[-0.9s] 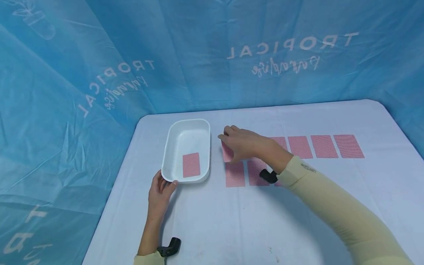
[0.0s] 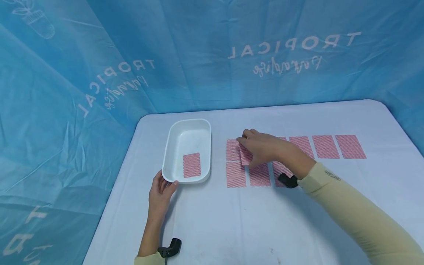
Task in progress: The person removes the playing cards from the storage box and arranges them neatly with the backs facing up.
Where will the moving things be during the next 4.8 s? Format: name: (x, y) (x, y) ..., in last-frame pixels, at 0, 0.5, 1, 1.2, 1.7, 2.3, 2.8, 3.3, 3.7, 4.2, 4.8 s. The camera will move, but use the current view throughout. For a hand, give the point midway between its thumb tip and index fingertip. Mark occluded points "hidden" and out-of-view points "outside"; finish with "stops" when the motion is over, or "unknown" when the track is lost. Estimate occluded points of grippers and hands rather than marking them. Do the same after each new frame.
red-backed playing card: (246, 154) (256, 154) (269, 156) (274, 157) (283, 161) (294, 165) (302, 168) (306, 171) (306, 172) (308, 173) (312, 175)
right hand: (243, 153) (252, 155) (265, 157) (270, 159) (280, 162) (291, 167) (300, 170) (303, 175) (302, 176) (303, 176) (298, 170)

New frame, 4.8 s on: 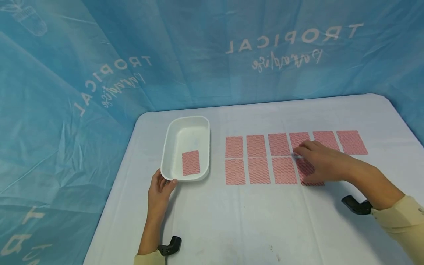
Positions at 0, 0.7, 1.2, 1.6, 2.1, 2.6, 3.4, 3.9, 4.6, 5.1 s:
right hand: (298, 168) (281, 157) (266, 155) (254, 151) (242, 151) (230, 151) (208, 149) (200, 151) (194, 158) (193, 165)

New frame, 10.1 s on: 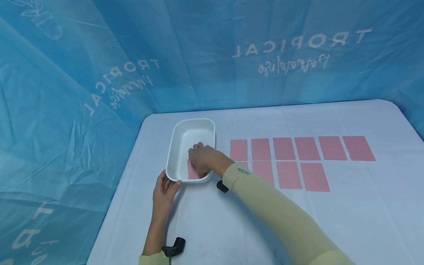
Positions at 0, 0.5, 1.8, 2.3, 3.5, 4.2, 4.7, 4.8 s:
red-backed playing card: (193, 169) (195, 169) (193, 167) (193, 164) (194, 155) (201, 149) (207, 151) (208, 151)
right hand: (198, 166) (192, 168) (195, 167) (194, 165) (194, 157) (202, 149) (208, 150) (209, 150)

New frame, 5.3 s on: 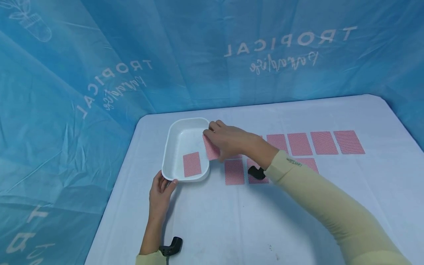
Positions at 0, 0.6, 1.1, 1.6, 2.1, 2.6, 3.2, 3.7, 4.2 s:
red-backed playing card: (212, 148) (224, 149) (232, 150) (241, 149) (251, 150) (257, 150) (268, 153) (272, 153) (280, 154)
right hand: (212, 147) (223, 150) (231, 151) (240, 150) (250, 151) (256, 151) (267, 153) (271, 153) (279, 155)

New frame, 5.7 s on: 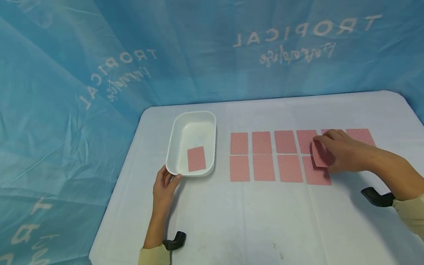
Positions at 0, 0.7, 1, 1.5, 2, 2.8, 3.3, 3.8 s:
red-backed playing card: (323, 154) (337, 164) (339, 166) (342, 170) (342, 170) (345, 176) stops
right hand: (321, 156) (335, 167) (338, 169) (340, 173) (339, 172) (329, 165) (313, 161) (301, 157)

